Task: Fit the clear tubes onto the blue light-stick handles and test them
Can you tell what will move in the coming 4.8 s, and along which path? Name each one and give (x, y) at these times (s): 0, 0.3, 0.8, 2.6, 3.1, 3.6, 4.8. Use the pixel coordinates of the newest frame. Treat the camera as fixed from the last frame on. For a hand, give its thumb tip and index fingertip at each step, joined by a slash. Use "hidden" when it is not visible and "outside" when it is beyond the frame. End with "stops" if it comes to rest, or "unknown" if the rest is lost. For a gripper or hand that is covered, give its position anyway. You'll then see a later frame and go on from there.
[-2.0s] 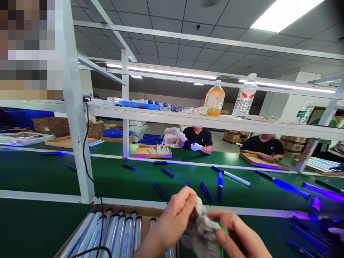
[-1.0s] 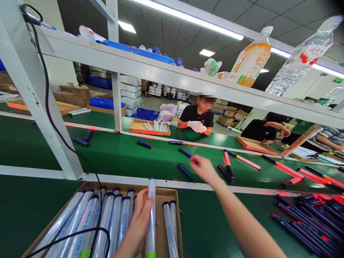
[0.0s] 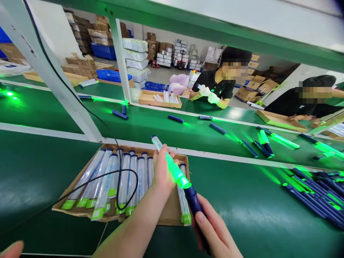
clear tube with green collar: (171, 163) (170, 161) (172, 164) (197, 149) (191, 120) stops
blue light-stick handle: (196, 209) (193, 207) (195, 212) (219, 184) (272, 148) stops
clear tube with green collar: (183, 201) (183, 201) (183, 201) (183, 201) (172, 171) (161, 165) (166, 169)
blue light-stick handle: hidden hidden hidden hidden (187, 124) (195, 120) (191, 218)
left hand: (167, 142)/(165, 150) (168, 143)/(167, 147) (169, 144)/(170, 148) (188, 148)/(190, 148) (176, 173)/(170, 167) (165, 161)/(159, 160) (169, 144)/(168, 152)
right hand: (198, 212)/(192, 197) (194, 218)/(187, 204) (190, 224)/(185, 207) (203, 177)/(201, 168) (190, 129)/(191, 127) (194, 123)/(194, 122) (187, 220)/(181, 199)

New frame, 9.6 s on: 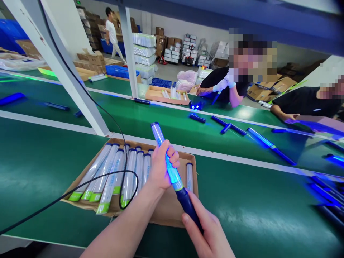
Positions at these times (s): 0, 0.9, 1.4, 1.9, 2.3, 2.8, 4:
clear tube with green collar: (167, 156) (296, 228) (303, 226) (195, 142) (173, 120) (182, 122) (182, 122)
blue light-stick handle: (189, 209) hidden hidden (204, 180) (198, 156) (194, 139) (194, 139)
clear tube with green collar: hidden (151, 173) (151, 173) (151, 173) (155, 165) (140, 161) (163, 155)
blue light-stick handle: hidden (125, 114) (125, 114) (125, 114) (125, 114) (155, 128) (193, 209)
left hand: (174, 140)/(165, 150) (305, 247)/(275, 215) (287, 242)/(254, 220) (177, 166)/(171, 151) (151, 180)/(154, 166) (140, 146)/(141, 148) (156, 139)/(162, 141)
right hand: (185, 214)/(183, 191) (338, 231)/(310, 204) unknown

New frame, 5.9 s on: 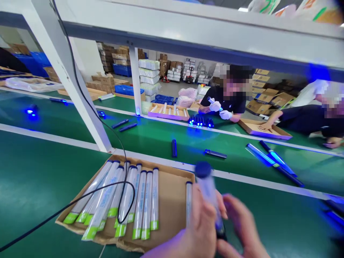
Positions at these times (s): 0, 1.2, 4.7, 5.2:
clear tube with green collar: (210, 197) (205, 143) (205, 143) hidden
clear tube with green collar: (155, 199) (161, 162) (254, 148) (254, 148)
blue light-stick handle: (174, 148) (195, 215) (264, 166) (264, 166)
clear tube with green collar: hidden hidden (168, 168) (162, 172)
blue light-stick handle: hidden hidden (216, 172) (184, 230)
left hand: (210, 206)/(220, 206) (161, 146)/(159, 151) (173, 154)/(172, 156) (158, 148)/(162, 160)

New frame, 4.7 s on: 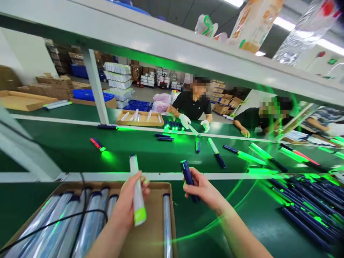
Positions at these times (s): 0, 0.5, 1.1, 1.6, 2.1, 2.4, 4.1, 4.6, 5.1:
clear tube with green collar: (137, 190) hidden outside outside hidden hidden (168, 146) (177, 145) (177, 145)
blue light-stick handle: (189, 181) outside outside outside outside outside (183, 167) (193, 160) (193, 160)
clear tube with green collar: hidden hidden (134, 236) (134, 236) (134, 236) (134, 236) (152, 222) (148, 216) (143, 209)
blue light-stick handle: (97, 144) (97, 144) (97, 144) (97, 144) (97, 144) (97, 144) (97, 144) (210, 145) (207, 151)
left hand: (143, 171)/(141, 175) (118, 172)/(125, 185) (117, 183)/(122, 183) (106, 188)/(115, 190) (106, 196)/(112, 200) (110, 197)/(120, 202) (154, 201)/(149, 190) unknown
right hand: (182, 183)/(183, 174) outside/(150, 249) outside/(144, 248) outside/(150, 251) outside/(145, 255) outside (173, 162)/(175, 155) (202, 147)/(205, 143) (211, 151)/(212, 152)

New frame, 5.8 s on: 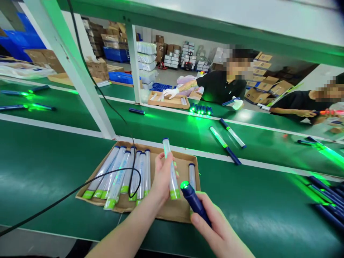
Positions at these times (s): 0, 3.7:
clear tube with green collar: (171, 168) (204, 139)
blue light-stick handle: (196, 204) (224, 142)
blue light-stick handle: (137, 111) (204, 196)
right hand: (191, 214)/(187, 196) (204, 194)/(193, 191)

